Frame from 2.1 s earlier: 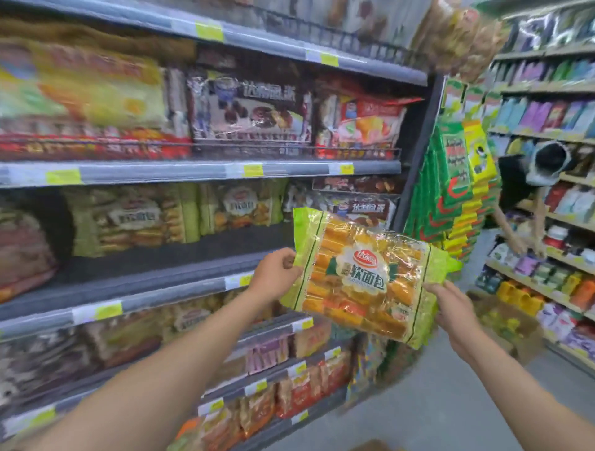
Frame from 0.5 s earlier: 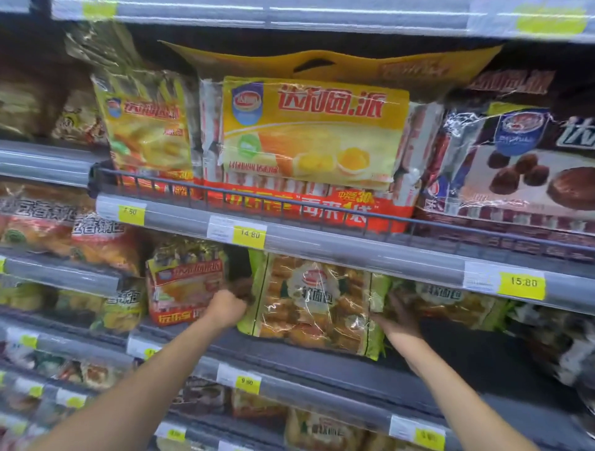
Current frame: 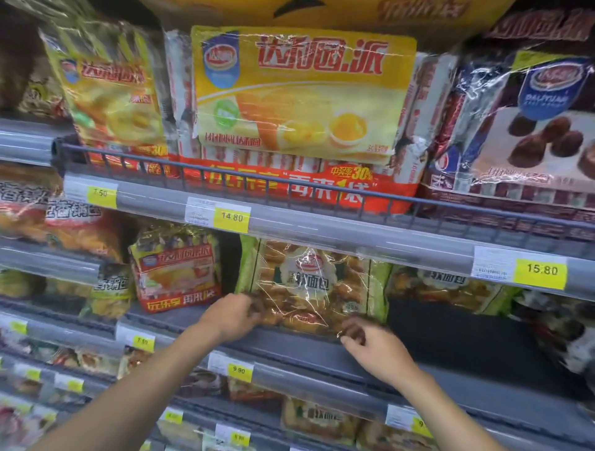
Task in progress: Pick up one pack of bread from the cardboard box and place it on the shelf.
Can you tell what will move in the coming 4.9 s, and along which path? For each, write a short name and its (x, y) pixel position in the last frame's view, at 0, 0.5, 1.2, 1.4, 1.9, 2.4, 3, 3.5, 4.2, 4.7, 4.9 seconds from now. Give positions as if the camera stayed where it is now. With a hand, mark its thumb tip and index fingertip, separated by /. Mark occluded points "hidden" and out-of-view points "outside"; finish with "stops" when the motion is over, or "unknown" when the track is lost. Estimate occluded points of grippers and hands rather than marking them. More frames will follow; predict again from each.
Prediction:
green-edged soft bread pack: (311, 286) (311, 275) (308, 272) stops
left hand: (258, 312)/(264, 315) (261, 313)/(269, 295) (262, 319)/(265, 302) (263, 334)/(265, 312) outside/(321, 448) outside outside outside outside outside outside
right hand: (342, 336)/(340, 330) (336, 328)/(334, 313) (334, 330)/(333, 315) (341, 346)/(343, 317) outside unknown

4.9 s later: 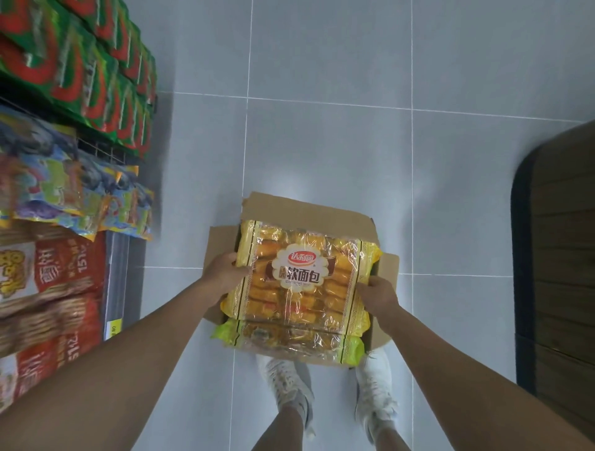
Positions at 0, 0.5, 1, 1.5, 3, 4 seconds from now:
yellow-edged soft bread pack: (302, 278) (312, 287) (439, 293) hidden hidden hidden
left hand: (250, 265)/(250, 262) (242, 274)/(245, 266) (131, 323)/(123, 366) unknown
right hand: (360, 284)/(354, 287) (392, 298)/(381, 295) outside unknown

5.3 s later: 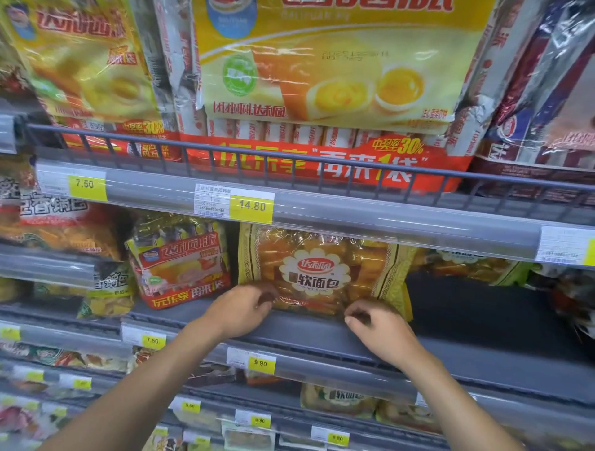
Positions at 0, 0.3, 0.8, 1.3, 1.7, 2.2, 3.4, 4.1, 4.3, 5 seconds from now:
yellow-edged soft bread pack: (321, 272) (321, 269) (321, 266) (318, 268) (317, 269) (319, 266) (301, 240) stops
left hand: (274, 302)/(279, 296) (273, 311)/(277, 299) (250, 294)/(232, 279) (247, 279)/(241, 287) (255, 264)/(251, 267) (250, 287)/(243, 298) outside outside outside outside
right hand: (347, 317)/(344, 316) (347, 328)/(342, 324) (375, 315)/(391, 297) (368, 304)/(382, 293) (369, 284)/(383, 278) (373, 302)/(386, 294) outside unknown

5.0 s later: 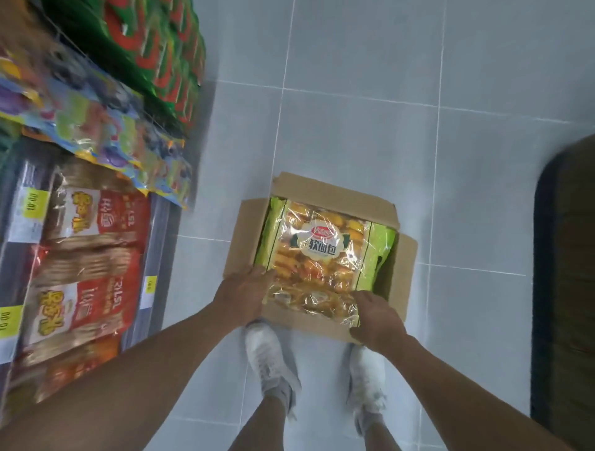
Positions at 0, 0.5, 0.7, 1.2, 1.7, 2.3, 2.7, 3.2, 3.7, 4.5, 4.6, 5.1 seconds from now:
green-edged soft bread pack: (310, 299) (306, 297) (307, 297) (312, 303) (337, 309) hidden hidden hidden hidden hidden hidden hidden
left hand: (253, 298)/(272, 273) (260, 294)/(277, 276) (259, 294)/(276, 280) (251, 304)/(272, 284) (244, 335)/(266, 302) unknown
right hand: (354, 329)/(351, 291) (352, 311)/(342, 292) (358, 309)/(346, 297) (375, 318)/(362, 311) (461, 325)/(427, 308) unknown

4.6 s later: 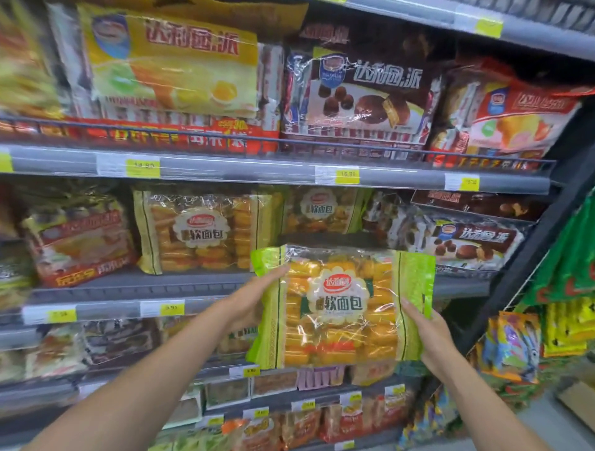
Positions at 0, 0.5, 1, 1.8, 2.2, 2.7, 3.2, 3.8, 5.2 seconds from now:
green-edged soft bread pack: (340, 306) (332, 268) (318, 247) (309, 243) (310, 242) (309, 238) (307, 236) (317, 232) (325, 213)
left hand: (288, 257)/(281, 263) (298, 246)/(271, 242) (297, 236)/(291, 241) (311, 234)/(290, 209) (310, 251)/(312, 252) (311, 249)/(313, 240) (305, 244)/(309, 236) (308, 253)/(309, 244) outside
right hand: (400, 291)/(396, 294) (392, 252)/(399, 253) (388, 232)/(387, 237) (367, 235)/(380, 219) (361, 248)/(362, 251) (352, 251)/(351, 245) (347, 248)/(347, 240) (349, 252)/(350, 241) outside

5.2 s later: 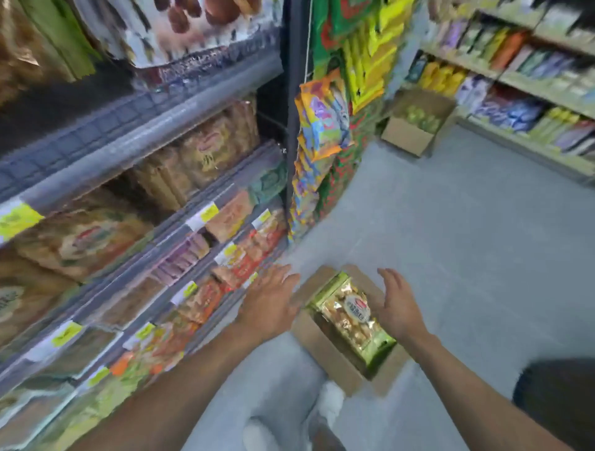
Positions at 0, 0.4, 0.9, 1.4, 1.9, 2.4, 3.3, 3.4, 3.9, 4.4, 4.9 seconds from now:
green-edged soft bread pack: (353, 316) (353, 316) (358, 313) (355, 318) (358, 318) (385, 275) (299, 138) (260, 121) (24, 71) outside outside
left hand: (300, 301)/(298, 277) (335, 306)/(332, 290) (339, 302)/(333, 295) (339, 299)/(331, 295) (336, 298)/(335, 299) (351, 256)/(349, 256) (188, 136)/(190, 118) (127, 118)/(129, 101) outside outside outside
right hand: (369, 297)/(380, 273) (396, 335)/(408, 322) (382, 338)/(384, 342) (377, 332)/(377, 334) (385, 331)/(385, 332) (419, 295)/(419, 294) (378, 168)/(373, 153) (333, 145)/(338, 134) (84, 32)/(130, 4) outside (17, 19)/outside

